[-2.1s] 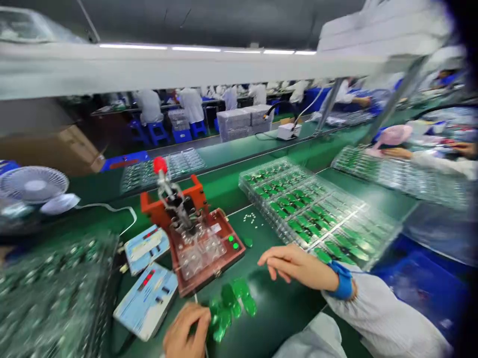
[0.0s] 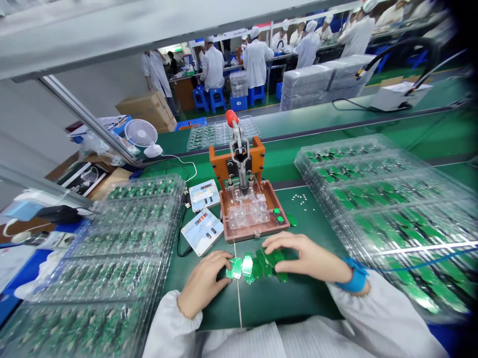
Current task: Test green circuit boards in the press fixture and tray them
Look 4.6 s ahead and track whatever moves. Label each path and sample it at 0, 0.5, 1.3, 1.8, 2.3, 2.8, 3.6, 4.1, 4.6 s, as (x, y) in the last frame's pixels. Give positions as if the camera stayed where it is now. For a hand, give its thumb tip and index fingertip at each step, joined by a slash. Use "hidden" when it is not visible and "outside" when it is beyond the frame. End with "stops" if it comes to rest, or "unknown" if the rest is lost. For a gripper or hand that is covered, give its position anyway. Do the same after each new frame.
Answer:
red-handled press lever: (232, 118) (232, 118) (232, 118) (232, 118) (234, 119) (232, 112) (244, 180) (244, 184) (246, 191)
oval green circuit board: (275, 258) (256, 214) stops
oval green circuit board: (230, 270) (220, 276) (240, 217) stops
left hand: (226, 279)/(228, 273) (215, 286)/(220, 276) (242, 225)/(242, 218) (248, 242)/(253, 234) (245, 238)/(242, 220) (241, 237)/(241, 223) (234, 244)/(235, 255) (240, 244)/(240, 253) (216, 228)/(214, 209)
right hand: (271, 267)/(265, 255) (257, 219)/(253, 213) (258, 221)/(253, 216) (282, 176)/(277, 165) (223, 88)/(223, 121) (219, 87)/(212, 104) (248, 206)/(233, 196) (252, 209)/(238, 200) (261, 203)/(241, 195)

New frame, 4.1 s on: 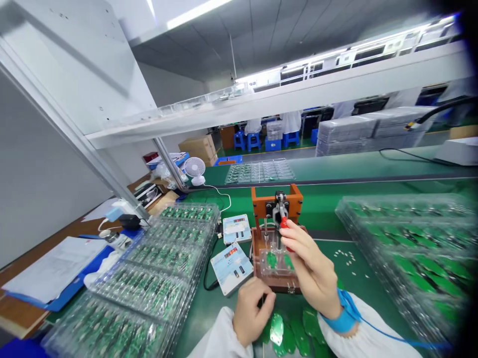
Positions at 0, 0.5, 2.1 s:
left hand: (272, 292)/(271, 304) (246, 266)/(246, 243) (235, 282)/(235, 235)
right hand: (290, 253)/(281, 241) (301, 249)/(284, 237) (297, 251)/(281, 237)

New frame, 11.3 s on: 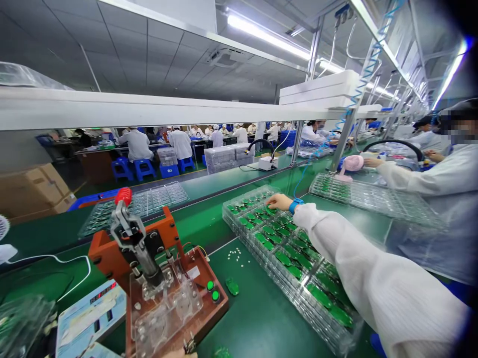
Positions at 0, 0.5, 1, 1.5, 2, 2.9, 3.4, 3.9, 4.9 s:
oval green circuit board: hidden hidden hidden hidden outside (189, 309) (182, 310) (182, 310) (176, 318)
oval green circuit board: hidden hidden hidden outside outside outside outside (157, 327) (154, 334)
right hand: (264, 203)/(265, 202) (262, 203)/(265, 201) (254, 230)/(254, 240) outside outside (189, 320)/(188, 309) (187, 318)/(181, 312) (187, 317)/(181, 314) (138, 184)/(143, 178)

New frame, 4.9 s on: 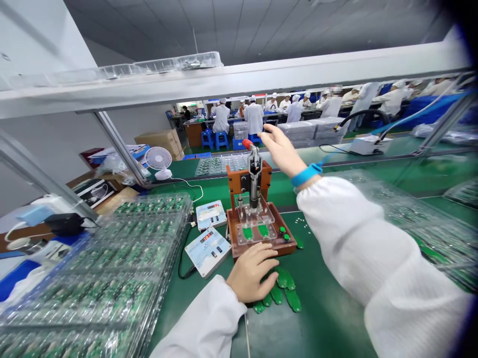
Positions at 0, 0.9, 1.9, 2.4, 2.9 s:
red-handled press lever: (247, 144) (266, 190) stops
left hand: (277, 275)/(282, 266) (278, 275)/(281, 270) (280, 281)/(277, 275) (216, 252)/(217, 218) (220, 255)/(218, 219)
right hand: (257, 134)/(257, 131) (270, 200)/(256, 187) (267, 210)/(260, 192) stops

